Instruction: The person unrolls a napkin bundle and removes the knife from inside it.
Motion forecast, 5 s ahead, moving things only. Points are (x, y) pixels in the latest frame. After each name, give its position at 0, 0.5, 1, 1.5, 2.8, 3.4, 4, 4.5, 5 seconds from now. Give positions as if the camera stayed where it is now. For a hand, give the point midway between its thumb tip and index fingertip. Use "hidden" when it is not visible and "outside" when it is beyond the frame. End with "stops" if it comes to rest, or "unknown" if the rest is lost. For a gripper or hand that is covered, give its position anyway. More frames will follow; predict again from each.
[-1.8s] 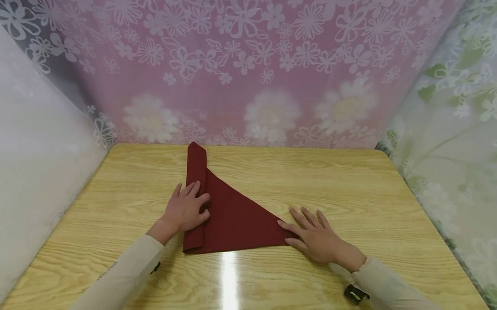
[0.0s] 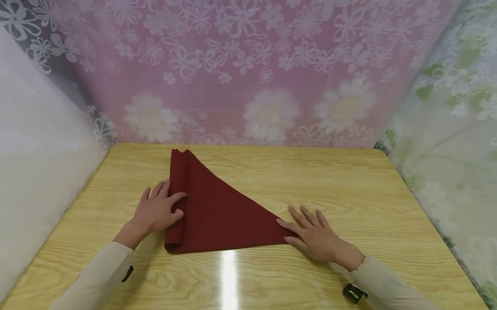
dark red cloth napkin: (214, 211) (213, 211) (212, 211) (212, 210) (226, 208) (244, 206) (259, 203) (268, 201) (279, 202)
left hand: (187, 201) (183, 202) (189, 202) (190, 200) (202, 199) (221, 195) (238, 191) unknown
right hand: (287, 229) (288, 229) (287, 230) (278, 223) (288, 226) (305, 227) unknown

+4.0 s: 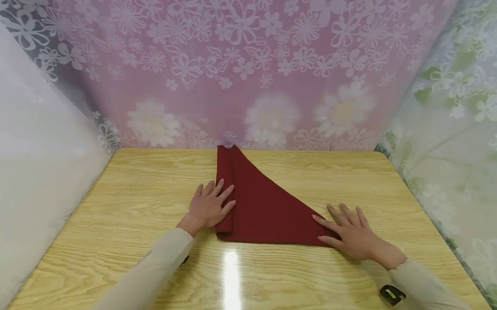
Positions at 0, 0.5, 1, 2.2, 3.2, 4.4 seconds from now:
dark red cloth napkin: (260, 206) (269, 204) (280, 205) stops

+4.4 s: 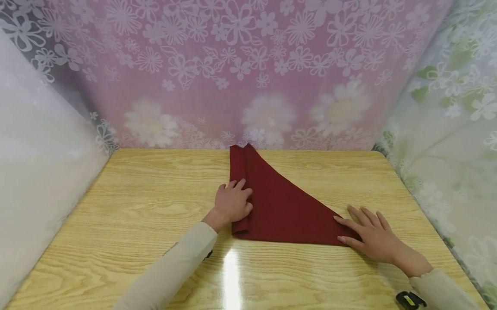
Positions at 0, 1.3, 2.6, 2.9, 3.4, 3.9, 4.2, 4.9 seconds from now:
dark red cloth napkin: (277, 206) (271, 204) (265, 204) stops
left hand: (255, 196) (241, 196) (230, 196) (232, 193) (238, 190) (239, 192) (236, 194) (223, 193)

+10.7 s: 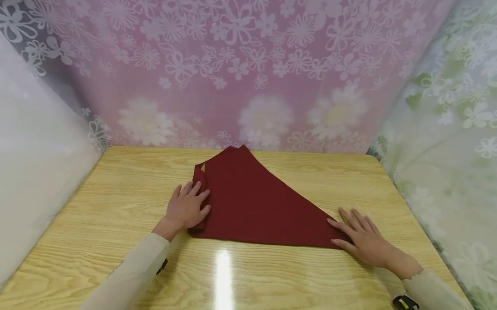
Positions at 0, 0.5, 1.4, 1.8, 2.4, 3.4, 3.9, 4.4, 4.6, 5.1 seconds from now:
gold knife: (203, 169) (204, 170) (190, 168) (183, 174) stops
left hand: (214, 198) (211, 199) (195, 202) (192, 195) (192, 197) (193, 197) (193, 197) (200, 193) (200, 193) (197, 199)

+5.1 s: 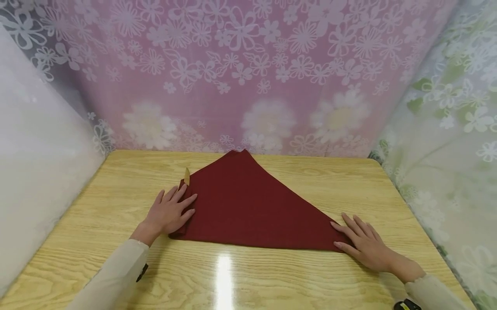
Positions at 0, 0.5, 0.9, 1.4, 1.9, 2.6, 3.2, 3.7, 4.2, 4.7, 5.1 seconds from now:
gold knife: (187, 177) (187, 179) (179, 182) stops
left hand: (200, 202) (194, 202) (182, 201) (179, 201) (178, 202) (183, 201) (183, 206) (184, 209) (181, 211) stops

